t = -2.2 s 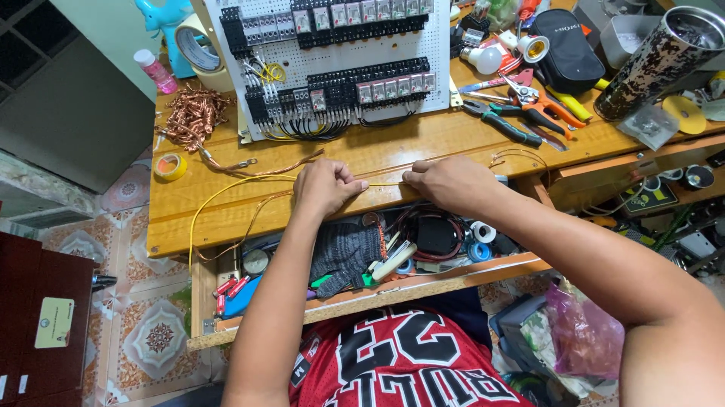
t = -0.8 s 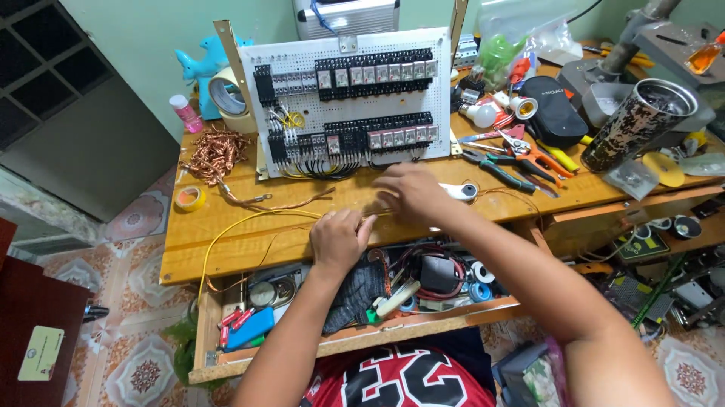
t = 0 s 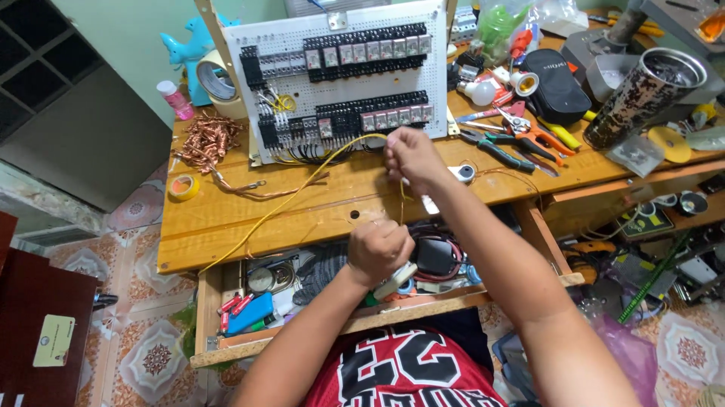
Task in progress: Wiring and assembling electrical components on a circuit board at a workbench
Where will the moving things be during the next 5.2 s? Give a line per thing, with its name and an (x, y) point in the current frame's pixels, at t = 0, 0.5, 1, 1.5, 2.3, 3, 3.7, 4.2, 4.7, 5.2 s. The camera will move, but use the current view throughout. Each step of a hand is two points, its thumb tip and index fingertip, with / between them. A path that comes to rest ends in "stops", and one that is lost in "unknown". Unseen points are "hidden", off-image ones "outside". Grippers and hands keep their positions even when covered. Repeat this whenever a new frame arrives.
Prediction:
yellow wire with exposed copper core: (402, 209) (426, 268) (359, 252) (390, 222) (328, 232) (302, 268) (336, 274) (417, 261) (419, 212) (384, 187)
strip of yellow insulation: (306, 183) (325, 191) (293, 220) (253, 245) (274, 269) (288, 277) (247, 256) (46, 245) (29, 272) hidden
left hand: (404, 229)/(393, 248) (438, 276)/(427, 288) (353, 268)/(351, 253) (199, 284)/(211, 274) (256, 245)/(261, 246) (289, 247)/(275, 248) (213, 201)/(207, 212) (13, 236)/(11, 241) (24, 286)/(23, 288) (164, 209)/(151, 193)
right hand: (390, 140)/(389, 146) (404, 108)/(406, 114) (376, 134)/(378, 126) (314, 265)/(303, 242) (429, 191)/(427, 174) (301, 269)/(322, 277) (326, 280)/(357, 293) (464, 291)/(489, 315) (499, 218)/(512, 233) (452, 173)/(463, 186)

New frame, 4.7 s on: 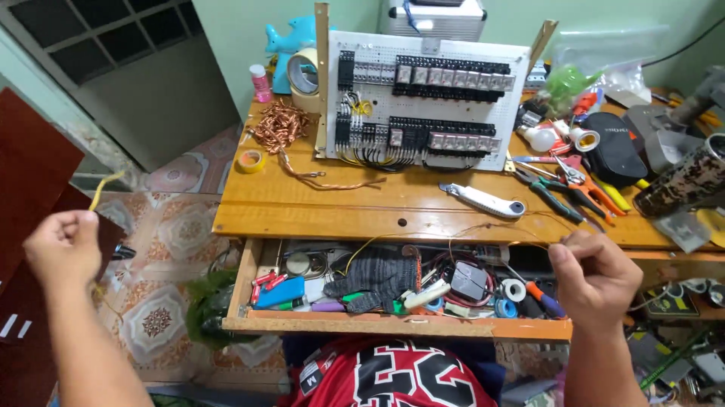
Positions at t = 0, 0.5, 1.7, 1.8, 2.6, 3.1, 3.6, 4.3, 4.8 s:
yellow wire with exposed copper core: (476, 227) (453, 196) (463, 232) (464, 225) (462, 237) (459, 238) (423, 213) (430, 217) (432, 213)
left hand: (90, 212)/(88, 214) (234, 173)/(225, 156) (432, 220)/(434, 216) (435, 219)/(438, 216) (435, 225)/(438, 221) (443, 223)/(446, 219) (429, 209)/(430, 207) (436, 215)/(430, 219) (432, 208)/(425, 221)
right hand: (556, 248)/(566, 265) (522, 196)/(529, 210) (520, 235)/(526, 239) (519, 234)/(525, 237) (490, 254)/(496, 259) (504, 229)/(508, 213) (432, 205)/(426, 200) (428, 209)/(428, 215) (436, 207)/(436, 209)

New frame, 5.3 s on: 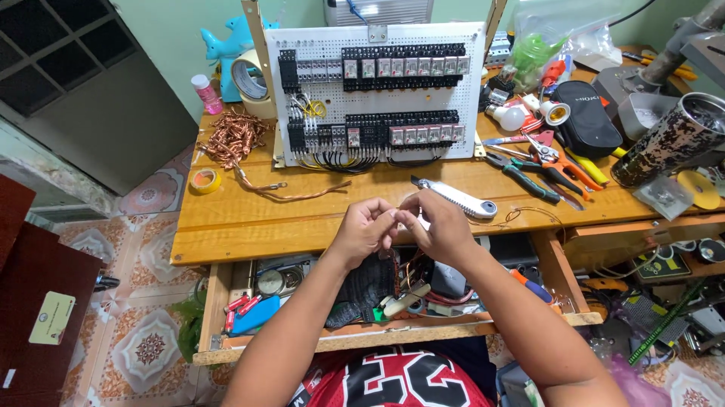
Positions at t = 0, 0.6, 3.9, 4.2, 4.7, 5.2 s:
yellow wire with exposed copper core: (397, 222) (399, 210) (297, 238) (290, 242) (289, 245) (293, 239)
left hand: (398, 212)/(400, 218) (400, 215)/(399, 204) unknown
right hand: (400, 211)/(404, 208) (405, 209)/(399, 211) (476, 222)/(485, 214) (488, 225)/(494, 219) (469, 208)/(476, 204) (482, 240)/(492, 241)

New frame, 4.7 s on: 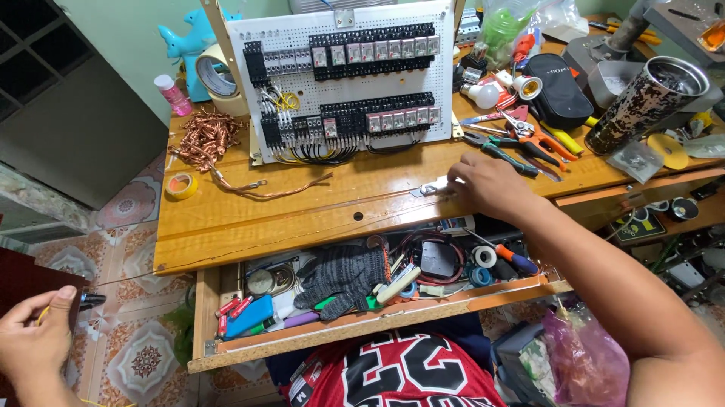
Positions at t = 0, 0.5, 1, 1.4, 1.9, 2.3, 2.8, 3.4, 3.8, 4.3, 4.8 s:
yellow wire with exposed copper core: (272, 240) (276, 234) (287, 236) (285, 238) (294, 237) (316, 227) (384, 201) (413, 197) (423, 203) (415, 209) (421, 208)
left hand: (67, 285)/(59, 291) (72, 284)/(64, 288) (76, 287)/(68, 293) (78, 284)/(70, 292) (81, 275)/(74, 276) (148, 218)/(149, 217) (382, 201)/(379, 202) (410, 204)/(412, 195) (412, 213)/(418, 209) (410, 218)/(419, 216) (408, 220)/(419, 217)
right hand: (448, 186)/(454, 182) (463, 217)/(472, 216) (445, 174)/(454, 175) (449, 196)/(462, 202) (491, 168)/(500, 170) (480, 243)/(476, 242) (396, 227)/(384, 182) (449, 194)/(449, 191) (455, 200)/(457, 196) (437, 198)/(442, 196) (454, 203)/(459, 202)

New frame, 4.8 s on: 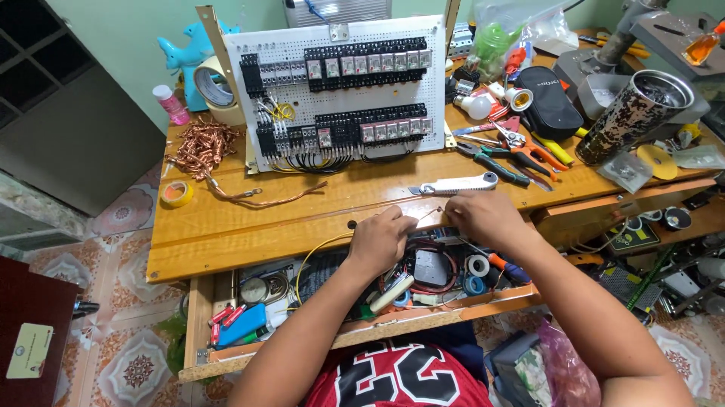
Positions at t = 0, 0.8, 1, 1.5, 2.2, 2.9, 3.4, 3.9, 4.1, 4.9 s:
yellow wire with exposed copper core: (417, 219) (410, 217) (411, 218) (370, 216) (334, 229) stops
white utility knife: (458, 184) (458, 184) (458, 184) (458, 184) (458, 184) (458, 184) (458, 184) (445, 192) (443, 194) (429, 190)
left hand: (403, 232)/(414, 228) (407, 223)/(404, 217) (408, 222)/(405, 218) (316, 219)/(314, 218) (210, 248)/(212, 246) (205, 236)/(207, 241) (209, 241)/(205, 246) (207, 250)/(204, 249) (203, 252)/(205, 249) (202, 250)/(193, 240)
right hand: (449, 215)/(454, 213) (440, 202)/(445, 198) (449, 204)/(454, 201) (449, 219)/(456, 218) (454, 225)/(460, 221) (463, 234)/(463, 224) (477, 213)/(472, 203) (453, 194)/(450, 179) (447, 202)/(444, 180) (449, 185)/(428, 160)

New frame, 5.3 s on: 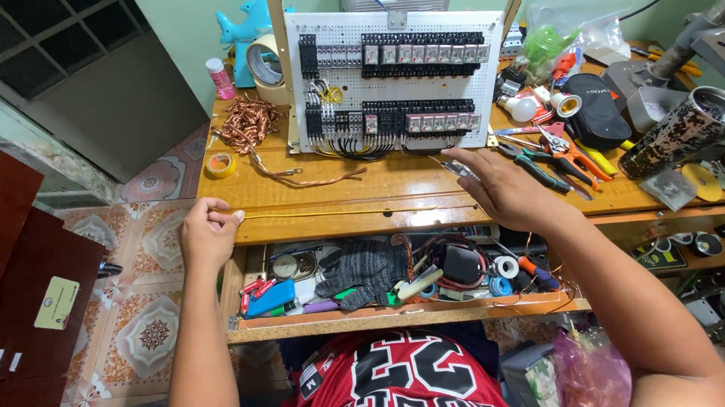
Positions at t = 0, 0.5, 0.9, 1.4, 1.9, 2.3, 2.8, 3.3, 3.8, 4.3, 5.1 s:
yellow wire with exposed copper core: (368, 211) (364, 212) (407, 210) (393, 213) (394, 213) (395, 214) (394, 214) (369, 215) stops
white utility knife: (462, 171) (426, 182) (320, 211) (305, 217) (310, 217) (311, 219) (314, 219) (292, 217) (271, 216) (251, 214) (316, 203)
left hand: (238, 218)/(229, 211) (235, 217)/(229, 208) (233, 219)/(230, 210) (238, 226)/(241, 220) (242, 219)/(240, 220) (240, 227)/(244, 229) (237, 223)/(240, 225) stops
right hand: (458, 178)/(443, 148) (417, 188)/(409, 173) (318, 221)/(310, 208) (288, 222)/(287, 214) (292, 213)/(290, 212) (291, 216)/(289, 214) (288, 220)/(284, 214) (265, 224)/(265, 220) (253, 223)/(260, 223) (248, 219)/(253, 220) (250, 216)/(268, 220)

